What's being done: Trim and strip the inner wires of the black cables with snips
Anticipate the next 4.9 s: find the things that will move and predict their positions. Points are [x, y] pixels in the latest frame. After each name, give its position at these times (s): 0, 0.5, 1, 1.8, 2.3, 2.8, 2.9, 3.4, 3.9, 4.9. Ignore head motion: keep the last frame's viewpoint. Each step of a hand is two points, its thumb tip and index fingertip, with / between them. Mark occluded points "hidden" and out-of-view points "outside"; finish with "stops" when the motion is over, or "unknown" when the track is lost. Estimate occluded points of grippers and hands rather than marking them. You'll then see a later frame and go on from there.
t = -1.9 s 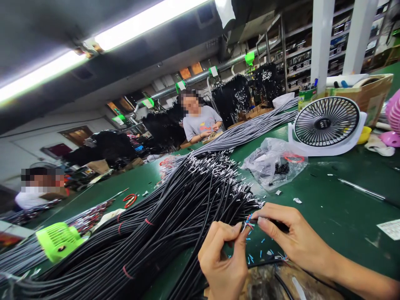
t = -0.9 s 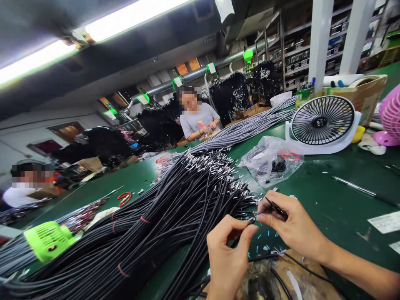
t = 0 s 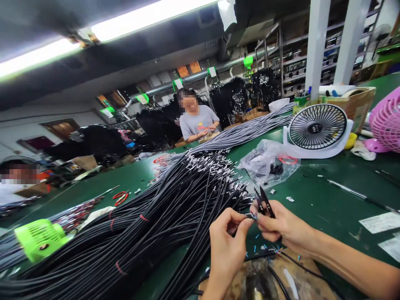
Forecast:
black thread snips: [265, 206] [276, 198] [270, 210] [277, 208] [281, 233] [273, 213] [271, 214] [276, 214] stops
left hand: [250, 219]/[246, 230] [252, 222]/[245, 236] [254, 224]/[250, 242] [253, 221]/[251, 239] [246, 216]/[245, 232] [253, 222]/[249, 235] [252, 224]/[249, 235] [247, 221]/[244, 233] [249, 219]/[247, 233] [247, 219]/[248, 233]
right hand: [251, 214]/[254, 217] [260, 197]/[261, 199] [265, 196]/[266, 203] [259, 210]/[258, 215] [259, 220]/[253, 219] [256, 210]/[254, 215] stops

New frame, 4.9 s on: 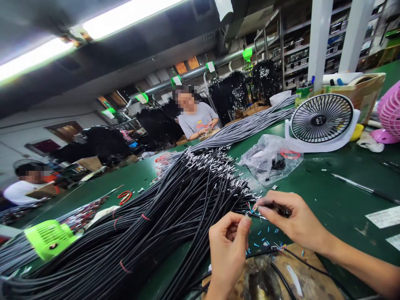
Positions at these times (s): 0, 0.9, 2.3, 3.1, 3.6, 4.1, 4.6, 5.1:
black thread snips: [281, 209] [279, 203] [282, 217] [277, 220] [272, 195] [265, 198] [264, 208] [263, 212]
black cable with colored inner wires: [244, 215] [246, 215] [246, 216] [247, 217] [247, 230] [237, 261] outside hidden
left hand: [250, 216]/[251, 230] [249, 216]/[252, 231] [251, 217]/[253, 233] [251, 217]/[252, 230] [265, 246]/[262, 239] [247, 272]/[249, 263] outside [212, 291]/[220, 280]
right hand: [259, 208]/[255, 212] [259, 210]/[258, 215] [261, 213]/[255, 212] [261, 218]/[256, 221] [263, 196]/[258, 198] [262, 203]/[257, 203] [263, 211]/[260, 212] [267, 214]/[264, 216]

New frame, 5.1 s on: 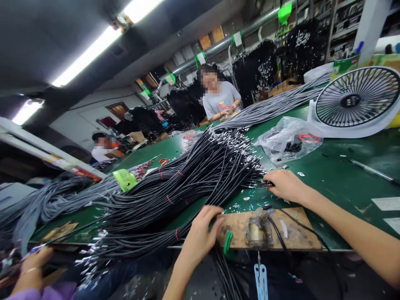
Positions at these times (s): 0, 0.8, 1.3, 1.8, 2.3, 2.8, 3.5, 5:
black thread snips: [268, 183] [279, 171] [281, 172] [275, 183] [279, 178] [280, 177] [274, 179] [279, 180]
black cable with colored inner wires: hidden [255, 174] [251, 179] [253, 178] [257, 180] [251, 184] [251, 178] [256, 184]
left hand: [222, 221]/[227, 217] [262, 183]/[260, 181] [256, 178]/[259, 173] [254, 177]/[263, 176] [258, 182]/[261, 188] [259, 184]/[259, 184] [251, 180]/[255, 183] [255, 180]/[254, 199]
right hand: [271, 185]/[268, 187] [275, 171]/[269, 171] [274, 172]/[267, 169] [263, 184]/[261, 190] [262, 177]/[259, 179] [266, 178]/[262, 180] [261, 176]/[255, 172] [264, 180]/[263, 185]

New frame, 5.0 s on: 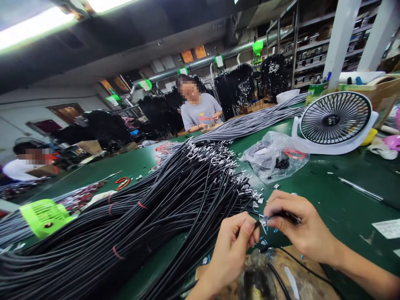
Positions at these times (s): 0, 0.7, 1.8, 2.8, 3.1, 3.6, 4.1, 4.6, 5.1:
black thread snips: [288, 217] [283, 210] [281, 207] [280, 209] [279, 208] [280, 219] [280, 211] [281, 219] [280, 219]
black cable with colored inner wires: [256, 223] [244, 206] [254, 213] [248, 216] [249, 215] [250, 215] [243, 212] [241, 215] [241, 216]
left hand: [255, 217]/[255, 247] [248, 207]/[250, 197] [259, 223]/[254, 222] [257, 216]/[260, 216] [258, 216]/[258, 217] [260, 216]/[259, 216] [248, 216]/[250, 216] stops
right hand: [267, 217]/[267, 225] [276, 204]/[261, 200] [260, 207]/[266, 216] [263, 207]/[260, 211] [263, 208]/[264, 215] [265, 218]/[264, 227] [264, 207]/[253, 197] [261, 213]/[248, 212] [260, 213]/[248, 213]

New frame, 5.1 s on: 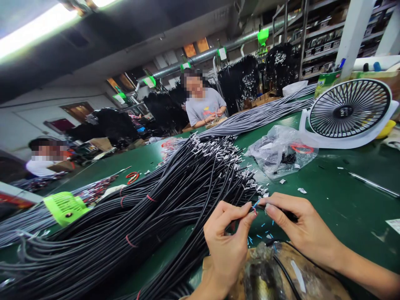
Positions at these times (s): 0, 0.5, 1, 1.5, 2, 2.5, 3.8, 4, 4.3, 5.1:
black thread snips: [288, 214] [288, 215] [290, 214] [292, 209] [285, 198] [317, 165] [285, 216] [286, 218] [287, 217] [288, 209]
black cable with colored inner wires: [247, 210] [249, 208] [247, 208] [257, 216] [257, 210] [252, 208] [245, 212] [248, 214] [247, 214] [251, 213]
left hand: [253, 212]/[254, 208] [247, 213]/[250, 207] [249, 210]/[254, 222] [260, 216]/[262, 227] [261, 208]/[263, 228] [252, 213]/[254, 216] [243, 215]/[248, 224] [244, 216]/[249, 225] [244, 218]/[249, 226] [253, 210]/[255, 231]
right hand: [266, 208]/[254, 207] [267, 206]/[256, 204] [269, 206]/[257, 202] [268, 206]/[273, 212] [270, 196]/[274, 204] [294, 166]/[290, 172] [265, 212]/[253, 203] [264, 213]/[251, 209] [264, 213]/[250, 213] [265, 210]/[261, 207]

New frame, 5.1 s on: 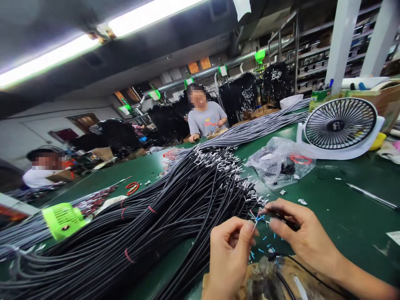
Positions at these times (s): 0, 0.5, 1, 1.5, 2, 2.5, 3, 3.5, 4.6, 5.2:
black thread snips: [286, 219] [280, 216] [292, 211] [279, 216] [284, 234] [298, 222] [290, 217] [285, 224] [292, 220] [289, 228]
black cable with colored inner wires: [251, 224] [258, 227] [250, 219] [255, 230] [258, 234] [254, 226] [257, 229] [259, 232] [251, 225] [252, 219]
left hand: [253, 221]/[255, 243] [259, 227]/[261, 242] [252, 217]/[253, 232] [259, 226]/[257, 242] [262, 226]/[259, 248] [259, 221]/[254, 243] [260, 230]/[260, 240] [257, 235]/[261, 242] [255, 219]/[251, 244] [258, 218]/[257, 236]
right hand: [264, 221]/[261, 217] [264, 228]/[268, 231] [274, 207]/[271, 208] [262, 228]/[269, 236] [274, 228]/[270, 233] [269, 220]/[268, 224] [268, 220]/[269, 226] [268, 223]/[270, 229] [268, 218]/[266, 224] [271, 225]/[264, 222]

